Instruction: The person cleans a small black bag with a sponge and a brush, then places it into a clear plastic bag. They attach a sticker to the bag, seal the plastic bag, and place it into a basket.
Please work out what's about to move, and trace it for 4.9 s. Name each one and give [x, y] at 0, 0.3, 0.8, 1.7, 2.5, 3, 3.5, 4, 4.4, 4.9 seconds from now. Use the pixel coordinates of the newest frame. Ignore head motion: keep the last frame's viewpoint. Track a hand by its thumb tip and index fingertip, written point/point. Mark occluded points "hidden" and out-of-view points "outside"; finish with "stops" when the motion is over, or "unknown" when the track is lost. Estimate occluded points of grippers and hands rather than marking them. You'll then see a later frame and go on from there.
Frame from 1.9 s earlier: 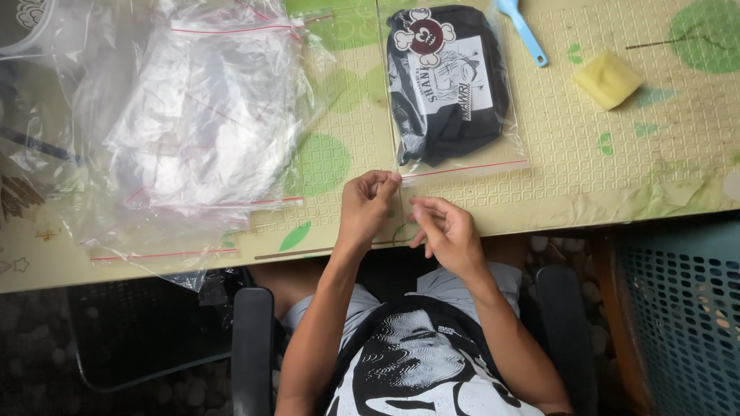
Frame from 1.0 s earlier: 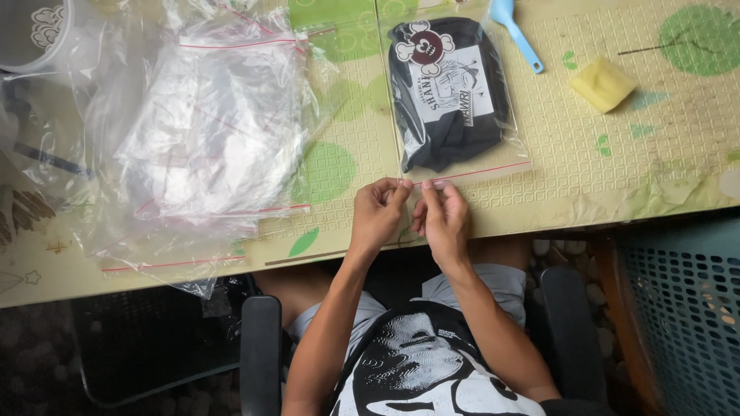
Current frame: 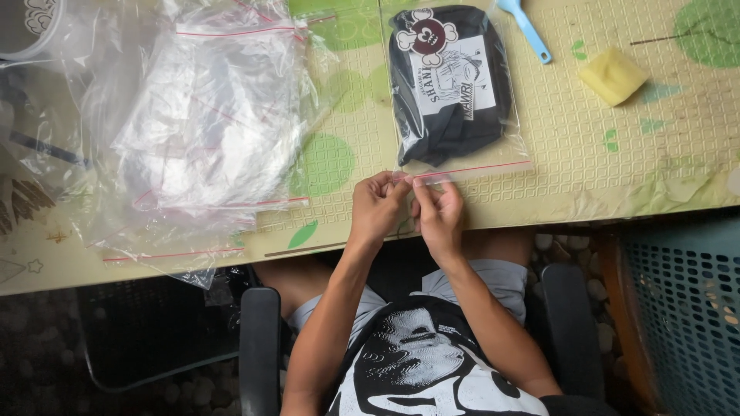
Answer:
right hand: [415, 180]/[413, 188] [420, 180]/[421, 189] [417, 176]/[415, 195] [426, 169]/[425, 197] [464, 167]/[461, 186] [475, 167]/[472, 183] [499, 167]/[494, 187] [456, 172]/[451, 191] [443, 174]/[445, 191] [428, 178]/[444, 214]

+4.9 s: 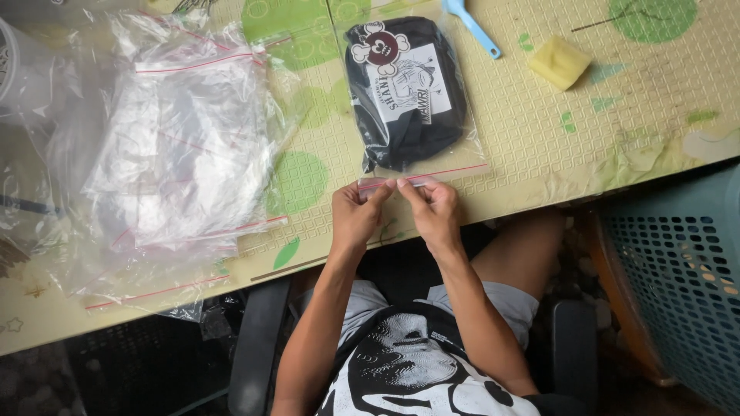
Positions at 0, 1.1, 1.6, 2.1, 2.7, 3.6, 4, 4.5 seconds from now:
left hand: [396, 184]/[393, 185] [416, 112]/[394, 71] [404, 106]/[403, 64] [409, 104]/[407, 66] [451, 173]/[453, 171] [451, 172]/[451, 168] [449, 168]/[449, 164] [450, 158]/[446, 162]
right hand: [399, 180]/[419, 213] [431, 119]/[447, 85] [411, 112]/[407, 73] [417, 109]/[425, 68] [492, 177]/[499, 161] [464, 168]/[467, 163] [463, 165]/[463, 161] [458, 163]/[459, 166]

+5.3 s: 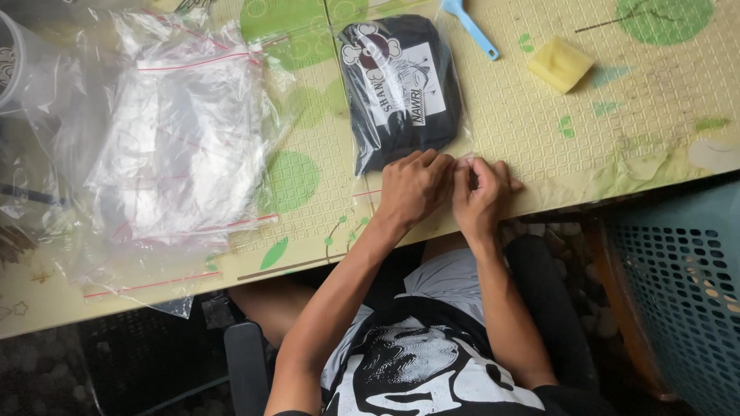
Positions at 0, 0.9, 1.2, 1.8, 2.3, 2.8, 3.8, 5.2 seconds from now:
left hand: [449, 169]/[444, 171] [451, 115]/[436, 74] [450, 120]/[423, 59] [451, 124]/[427, 63] [452, 122]/[429, 68] [468, 195]/[470, 167] [447, 168]/[452, 172] [434, 170]/[436, 175]
right hand: [461, 163]/[462, 179] [466, 182]/[462, 182] [472, 169]/[470, 188] [482, 180]/[474, 156] [481, 162]/[476, 161] [478, 157]/[473, 160] [477, 156]/[476, 164] [467, 166]/[472, 169]

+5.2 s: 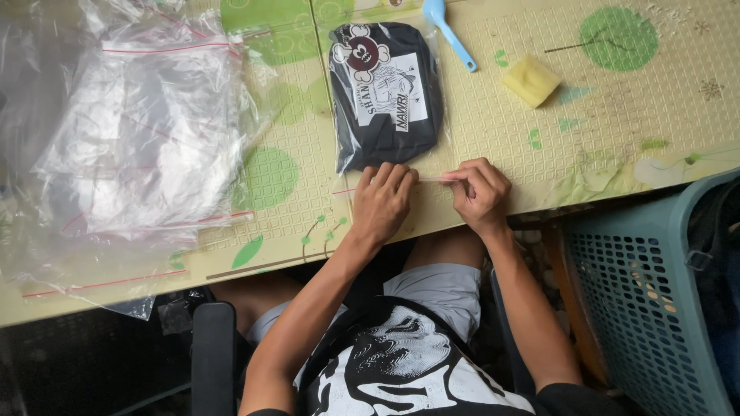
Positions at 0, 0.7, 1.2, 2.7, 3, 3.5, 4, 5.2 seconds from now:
clear zip bag with black pouch and stickers inside: [386, 98] [382, 96] [378, 98] [216, 252] outside outside [142, 361] [101, 369]
left hand: [411, 174]/[412, 179] [403, 178]/[404, 181] [382, 183]/[386, 182] [199, 297]/[186, 273] outside outside [173, 384]/[180, 387] [173, 388]/[178, 387]
right hand: [441, 172]/[446, 175] [415, 177]/[418, 179] [407, 181]/[417, 184] [315, 162]/[332, 162] [148, 326]/[115, 299] [110, 369]/[78, 350] [160, 319]/[139, 306] [207, 275]/[210, 268]

